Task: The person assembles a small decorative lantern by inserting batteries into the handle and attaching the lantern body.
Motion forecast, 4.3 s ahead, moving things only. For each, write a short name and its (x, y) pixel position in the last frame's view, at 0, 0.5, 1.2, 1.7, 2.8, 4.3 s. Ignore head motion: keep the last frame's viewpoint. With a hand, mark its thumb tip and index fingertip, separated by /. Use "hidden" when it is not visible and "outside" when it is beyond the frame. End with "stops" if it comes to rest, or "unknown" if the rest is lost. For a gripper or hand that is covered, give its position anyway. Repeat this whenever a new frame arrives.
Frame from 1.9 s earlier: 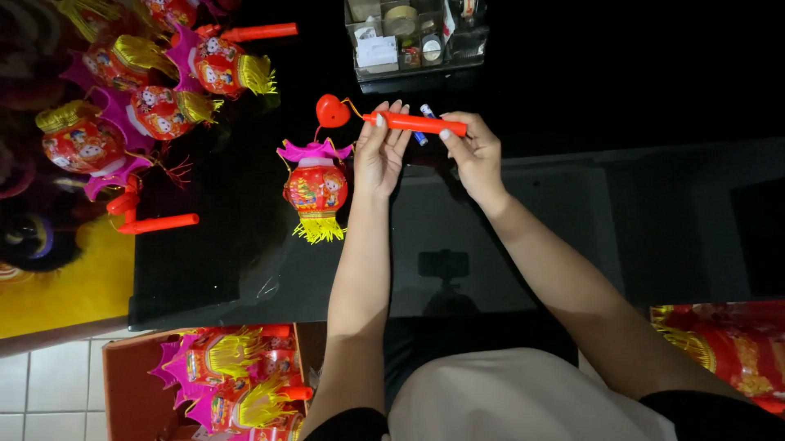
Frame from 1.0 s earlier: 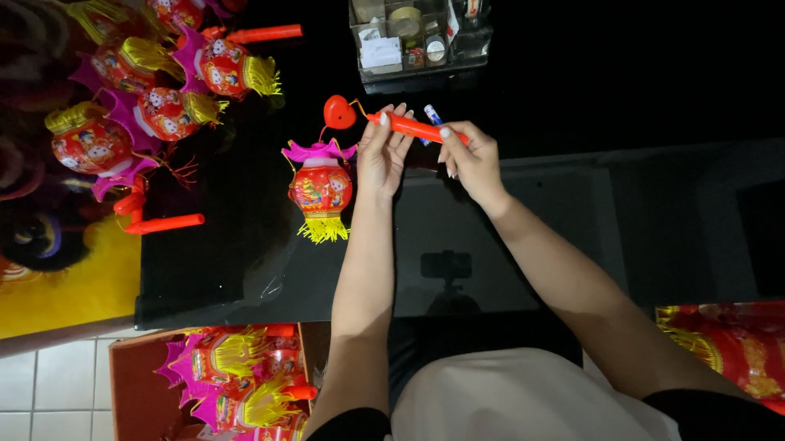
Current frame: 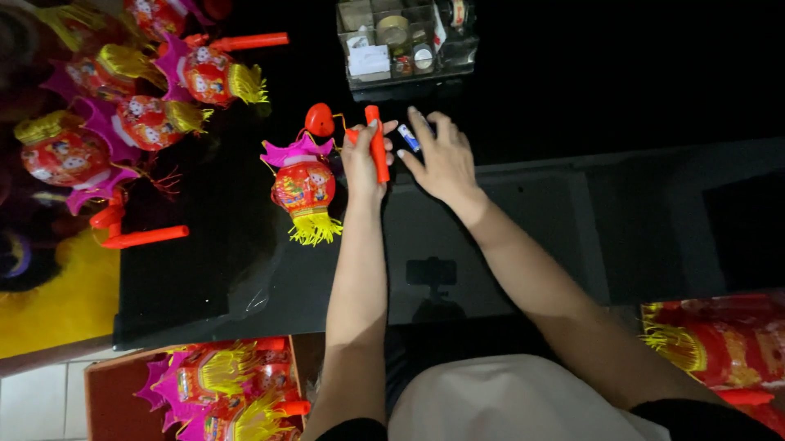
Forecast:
red plastic handle tube: (378, 145) (385, 147) (386, 148) (386, 151) (385, 152) (403, 155)
left hand: (375, 123)/(365, 129) (389, 123)/(382, 135) (391, 124)/(381, 136) (390, 127)/(382, 140) (406, 138)/(381, 137) (411, 147)/(391, 143)
right hand: (402, 153)/(412, 111) (406, 143)/(420, 137) (406, 143)/(416, 131) (400, 138)/(416, 131) (410, 132)/(414, 122) (417, 110)/(404, 113)

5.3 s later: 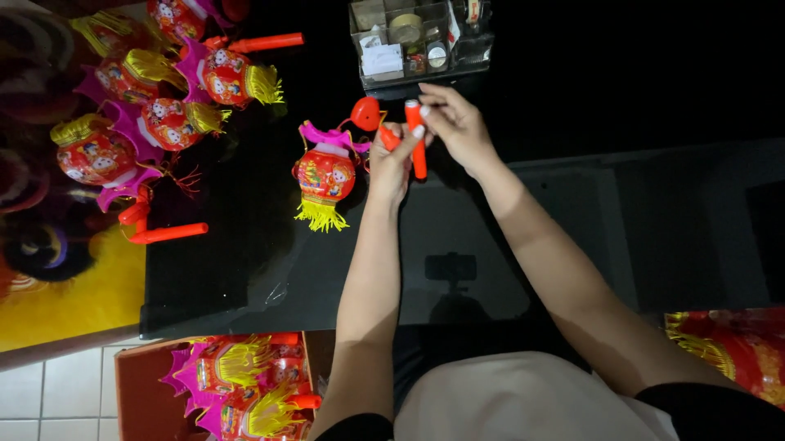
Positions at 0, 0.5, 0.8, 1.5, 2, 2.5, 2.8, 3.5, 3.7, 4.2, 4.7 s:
red lantern with pink top, yellow tassel and corded cap: (325, 174) (328, 169) (327, 170) (321, 179) (323, 177) (325, 172) (325, 171) (331, 161) stops
red plastic handle tube: (416, 140) (413, 124) (430, 144) (422, 144) (433, 144) (436, 147) (432, 147) (431, 146) (433, 148) (432, 150) (434, 143)
blue and white battery: (411, 104) (399, 95) (405, 121) hidden hidden hidden hidden hidden hidden hidden hidden
left hand: (421, 129)/(401, 134) (412, 115)/(405, 133) (390, 112)/(399, 115) (390, 120)/(396, 111) (404, 123)/(402, 108) (407, 124)/(403, 107) (402, 123)/(400, 112) (405, 125)/(407, 109) (410, 127)/(403, 108) (408, 126)/(406, 109) (415, 126)/(412, 108)
right hand: (424, 109)/(423, 87) (415, 142)/(413, 112) (434, 157)/(431, 130) (430, 156)/(422, 141) (434, 153)/(430, 137) (433, 156)/(431, 142) (433, 155)/(429, 138) (433, 154)/(426, 146) (430, 155)/(433, 138) (435, 147)/(429, 132) (436, 145)/(430, 143)

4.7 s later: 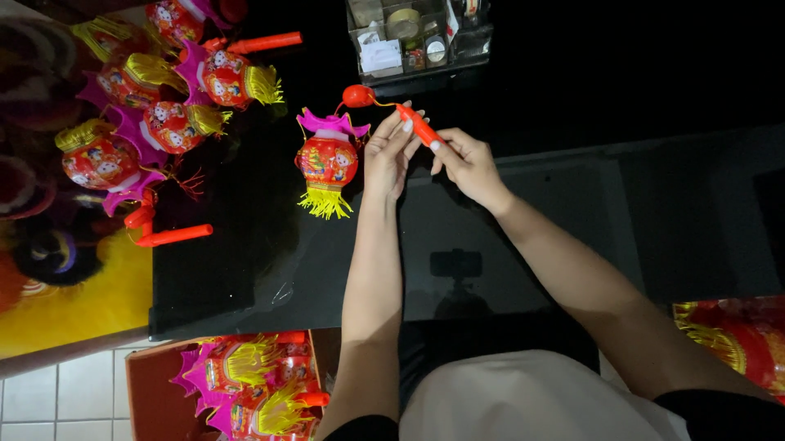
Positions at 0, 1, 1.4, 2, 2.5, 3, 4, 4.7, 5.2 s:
right hand: (433, 142)/(427, 140) (434, 144)/(432, 139) (423, 153)/(433, 134) (421, 152)/(428, 132) (416, 147)/(420, 129) (416, 143)/(420, 124) (420, 146)/(428, 136) (421, 151)/(428, 132) (427, 143)/(423, 128)

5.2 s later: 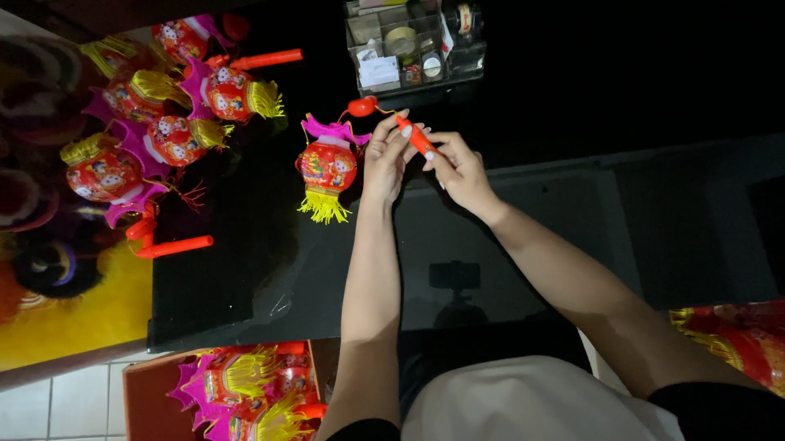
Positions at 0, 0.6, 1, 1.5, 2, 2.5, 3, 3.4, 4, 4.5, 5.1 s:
red lantern with pink top, yellow tassel and corded cap: (326, 165) (325, 161) (328, 163) (327, 160) (327, 161) (327, 159) (326, 157) (327, 158) (327, 155) (337, 143) (387, 180)
red plastic handle tube: (427, 149) (428, 156) (441, 161) (429, 161) (437, 166) (433, 164) (433, 165) (437, 163) (434, 169) (431, 155) (464, 169)
left hand: (409, 131)/(406, 113) (409, 134)/(406, 119) (410, 135)/(413, 115) (409, 133)/(407, 118) (409, 135)/(409, 114) (410, 131)/(404, 107) (411, 127)/(411, 119) (410, 131)/(411, 116) (413, 135)/(412, 119) (376, 157)/(314, 103) (364, 157)/(392, 159)
right hand: (431, 153)/(427, 138) (422, 160)/(424, 152) (439, 142)/(422, 145) (422, 161)/(423, 152) (430, 149)/(422, 156) (428, 146)/(419, 145) (428, 148)/(421, 153) (430, 143)/(421, 147) (432, 144)/(419, 157) (427, 137)/(418, 138) (462, 144)/(445, 168)

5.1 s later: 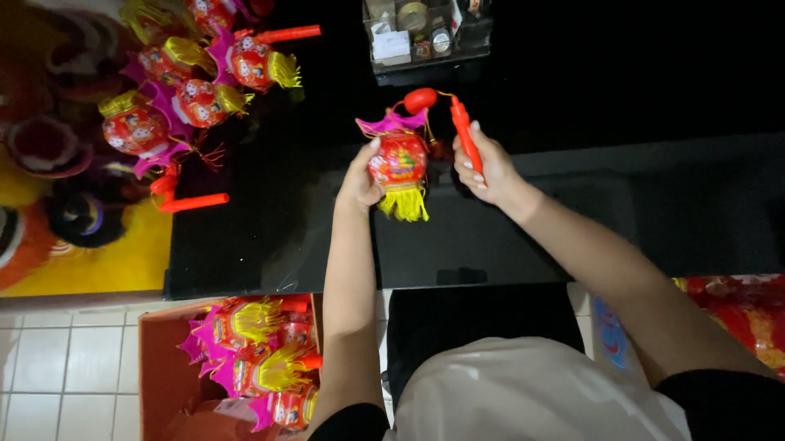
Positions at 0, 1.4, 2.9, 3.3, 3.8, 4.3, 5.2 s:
red lantern with pink top, yellow tassel and corded cap: (397, 159) (417, 138) (409, 146) (395, 146) (401, 156) (367, 154) (364, 151)
red plastic handle tube: (471, 151) (450, 155) (450, 144) (464, 138) (440, 151) (433, 160) (438, 122)
left hand: (377, 137)/(403, 142) (409, 150)/(395, 126) (413, 151)/(399, 127) (388, 149)/(396, 134) (397, 166)/(386, 140) (396, 153)/(382, 143) (319, 163)/(312, 158)
right hand: (470, 126)/(453, 149) (446, 144)/(429, 150) (455, 138)/(439, 139) (472, 111)/(446, 119) (444, 148)/(430, 144) (435, 141)/(415, 160) (437, 97)/(414, 97)

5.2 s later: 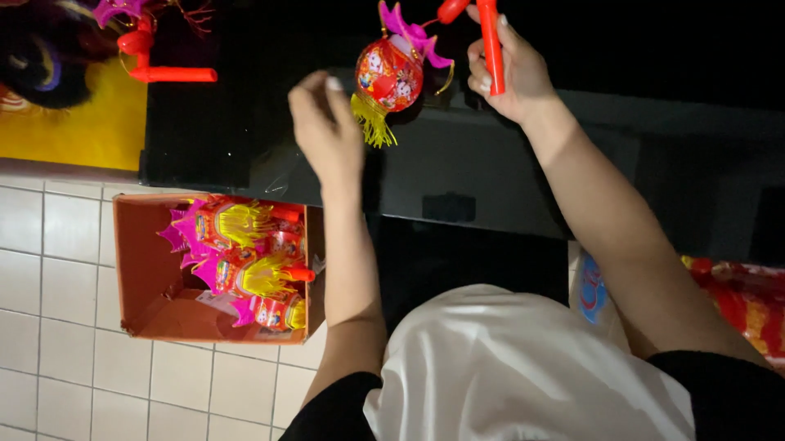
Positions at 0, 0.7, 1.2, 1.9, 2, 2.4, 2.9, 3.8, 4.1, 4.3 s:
red lantern with pink top, yellow tassel and corded cap: (389, 75) (336, 97) (320, 107) (315, 112) (314, 111) (314, 114) (306, 120) (309, 124) (311, 120) (317, 113)
red plastic handle tube: (493, 54) (488, 84) (489, 62) (488, 59) (487, 59) (489, 55) (477, 57) (442, 120) (472, 91) (489, 70)
blue and white battery: hidden hidden hidden hidden hidden hidden hidden (429, 63) (440, 80) (453, 87)
left hand: (330, 85)/(322, 76) (442, 35)/(461, 19) (443, 36)/(456, 20) (437, 36)/(446, 24) (441, 35)/(448, 24) (433, 34)/(444, 23) (417, 29)/(425, 17) (418, 39)/(426, 36) (434, 41)/(448, 38) (452, 46)/(466, 50)
right hand: (503, 16)/(468, 9) (486, 62)/(469, 84) (480, 70)/(481, 41) (491, 62)/(499, 65) (500, 53)/(500, 78) (490, 63)/(508, 42) (487, 72)/(499, 54) (448, 132)/(431, 129) (482, 93)/(489, 67) (503, 58)/(513, 39)

